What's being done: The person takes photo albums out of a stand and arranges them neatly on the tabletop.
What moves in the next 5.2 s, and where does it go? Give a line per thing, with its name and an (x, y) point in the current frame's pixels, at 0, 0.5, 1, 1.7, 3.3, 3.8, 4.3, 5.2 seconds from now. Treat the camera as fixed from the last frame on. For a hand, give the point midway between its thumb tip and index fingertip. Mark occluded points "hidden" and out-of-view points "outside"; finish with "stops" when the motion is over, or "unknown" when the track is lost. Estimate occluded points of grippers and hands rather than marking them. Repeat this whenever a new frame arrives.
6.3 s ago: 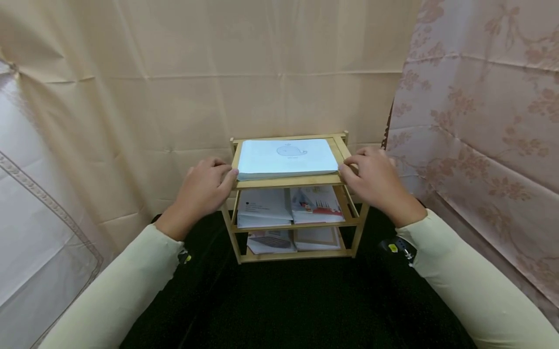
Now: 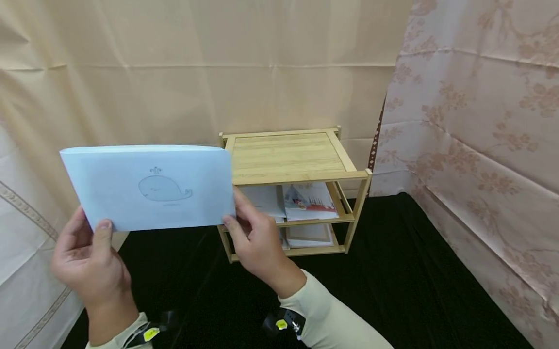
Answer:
light blue whale album: (153, 188) (129, 198) (132, 208) (155, 217) (175, 241) (179, 243) (180, 244) (174, 247)
left hand: (100, 210) (79, 215) (85, 222) (109, 230) (136, 255) unknown
right hand: (227, 202) (204, 216) (193, 228) (198, 234) (203, 254) (211, 257) (213, 262) (249, 244)

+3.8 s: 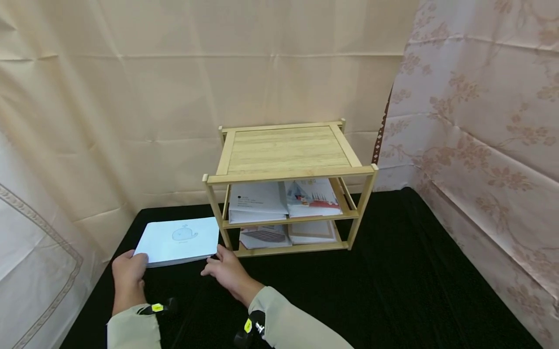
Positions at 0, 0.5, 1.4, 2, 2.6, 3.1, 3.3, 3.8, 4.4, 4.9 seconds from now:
right hand: (211, 255) (213, 259) (250, 243) (277, 227) (281, 226) (282, 226) (283, 226) (275, 229) (280, 225) (284, 224)

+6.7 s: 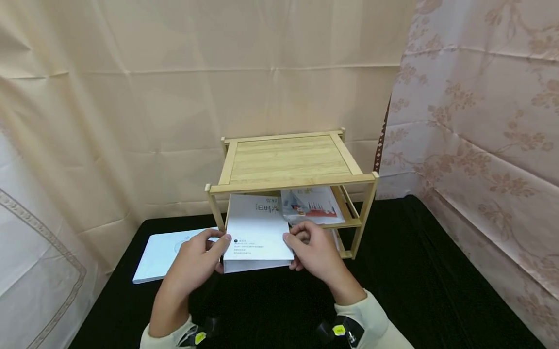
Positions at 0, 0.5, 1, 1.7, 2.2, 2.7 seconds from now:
white album with Chinese title: (258, 227) (256, 241) (256, 249) (253, 266) (248, 279) (232, 297)
left hand: (230, 234) (230, 238) (234, 247) (230, 263) (225, 276) (208, 294)
right hand: (286, 235) (285, 235) (282, 245) (280, 262) (275, 279) (260, 293)

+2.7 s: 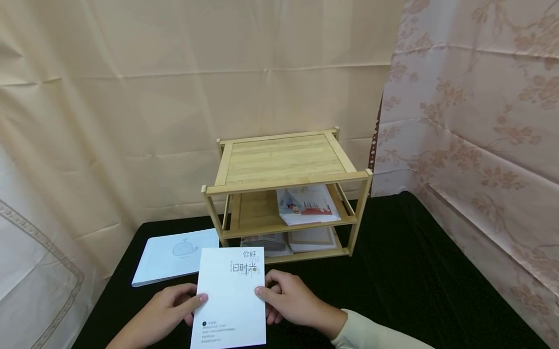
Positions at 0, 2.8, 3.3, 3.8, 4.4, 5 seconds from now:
white album with Chinese title: (231, 296) (159, 306) (158, 309) stops
right hand: (258, 291) (177, 324) (178, 323) (182, 320) (197, 308) (247, 281)

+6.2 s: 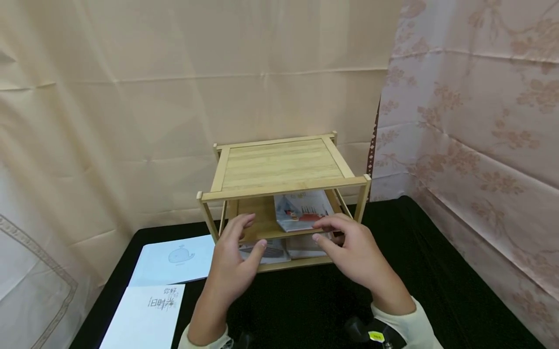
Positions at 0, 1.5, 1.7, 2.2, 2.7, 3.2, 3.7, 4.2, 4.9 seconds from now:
album with colorful illustrated cover: (304, 207) (304, 208) (304, 208) (303, 210) (301, 211) (303, 214) (301, 218) (300, 224) (298, 233)
left hand: (263, 228) (285, 235) (287, 235) (287, 236) (285, 236) (284, 241) (285, 244) (278, 244) (275, 247)
right hand: (314, 231) (322, 221) (322, 222) (322, 221) (324, 221) (326, 218) (329, 220) (326, 224) (323, 226)

